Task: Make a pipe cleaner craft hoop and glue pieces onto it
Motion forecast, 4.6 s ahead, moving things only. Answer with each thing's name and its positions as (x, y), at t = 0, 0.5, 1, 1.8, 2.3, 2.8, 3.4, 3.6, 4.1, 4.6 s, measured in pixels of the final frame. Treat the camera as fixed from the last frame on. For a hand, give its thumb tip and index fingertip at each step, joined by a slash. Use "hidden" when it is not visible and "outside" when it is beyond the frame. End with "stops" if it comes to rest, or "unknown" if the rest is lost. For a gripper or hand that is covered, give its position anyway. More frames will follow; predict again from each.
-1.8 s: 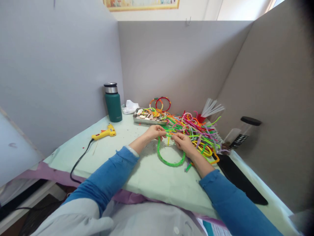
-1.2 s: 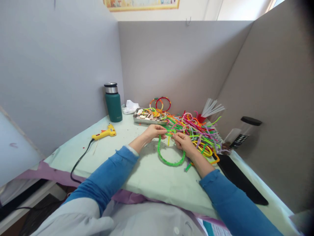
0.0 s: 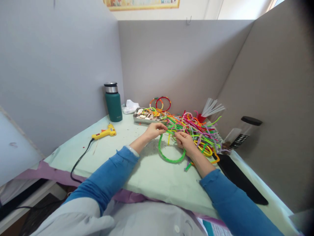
left hand: (166, 131)/(167, 130) (166, 133)/(168, 130) (168, 133)/(168, 132) (168, 137)/(169, 138) (167, 135)/(168, 133) (170, 136)/(167, 135) (167, 134)/(167, 133) (168, 134)/(168, 131) (172, 135)/(171, 136) (170, 137)/(171, 138)

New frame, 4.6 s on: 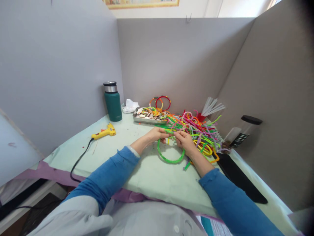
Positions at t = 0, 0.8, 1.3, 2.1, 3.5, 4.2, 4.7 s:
left hand: (170, 136)/(170, 138) (169, 135)/(169, 137) (169, 134)/(168, 137) (163, 133)/(168, 132) (164, 133)/(168, 134) (165, 131)/(166, 128) (164, 131)/(166, 130)

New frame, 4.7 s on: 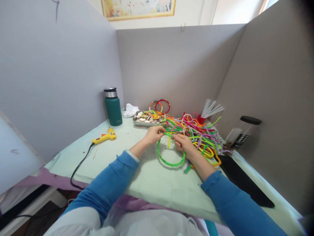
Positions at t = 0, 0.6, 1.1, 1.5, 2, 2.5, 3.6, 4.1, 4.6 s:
green pipe cleaner hoop: (171, 151) (167, 148) (162, 144) (156, 135) (156, 134) (156, 134) (156, 138) stops
scissors with yellow and red handles: (206, 151) (206, 151) hidden hidden hidden hidden (219, 148) (217, 150) hidden
tangled pile of colorful pipe cleaners: (196, 134) (196, 134) (196, 134) (194, 133) (189, 134) stops
left hand: (164, 134)/(166, 133) (167, 133)/(164, 133) (164, 128)/(162, 129) (157, 122)/(154, 122) (160, 121)/(155, 120) (160, 121)/(156, 121) stops
right hand: (174, 136)/(177, 141) (173, 134)/(175, 139) (183, 132)/(185, 138) (190, 143)/(195, 145) (178, 145)/(179, 146) (197, 142)/(197, 143) (216, 146)/(213, 141) (213, 148)/(213, 147) unknown

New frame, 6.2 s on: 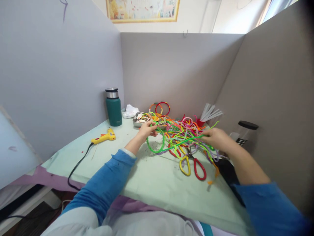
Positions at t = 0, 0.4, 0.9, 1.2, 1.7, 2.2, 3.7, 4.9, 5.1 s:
green pipe cleaner hoop: (156, 140) (156, 141) (156, 141) (157, 142) (160, 145) (161, 149) (163, 151) (168, 155) (168, 155)
scissors with yellow and red handles: (191, 163) (191, 163) (200, 165) (228, 162) (181, 148) (179, 145) (181, 142) (200, 156) (200, 156)
left hand: (160, 126)/(157, 126) (160, 125)/(158, 126) (159, 125)/(156, 125) (159, 127)/(157, 125) (163, 130)/(160, 128) (167, 134)/(164, 131) (167, 135)/(165, 134) (168, 138)/(167, 137) (167, 138)/(167, 137)
right hand: (197, 138)/(199, 141) (201, 149)/(205, 147) (206, 168)/(202, 161) (225, 162)/(221, 152) (178, 149)/(175, 138) (174, 146)/(173, 136) (177, 142)/(179, 136) (173, 141)/(171, 142) (174, 141)/(171, 142)

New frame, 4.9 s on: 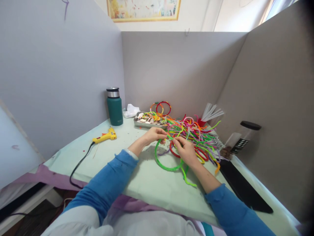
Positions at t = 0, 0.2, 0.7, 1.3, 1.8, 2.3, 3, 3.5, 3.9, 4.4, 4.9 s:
green pipe cleaner hoop: (169, 154) (169, 154) (169, 155) (169, 155) (170, 155) (170, 157) (169, 158) (170, 157) (171, 157) (176, 163) (172, 158)
right hand: (175, 140)/(172, 142) (175, 140)/(172, 142) (174, 141)/(171, 142) (173, 141)/(172, 144) (173, 140)/(174, 144) (173, 141)/(173, 145) (172, 141)/(172, 146) (174, 140)/(173, 144) (174, 140)/(174, 145) (173, 145)/(176, 150) (174, 140)/(174, 145)

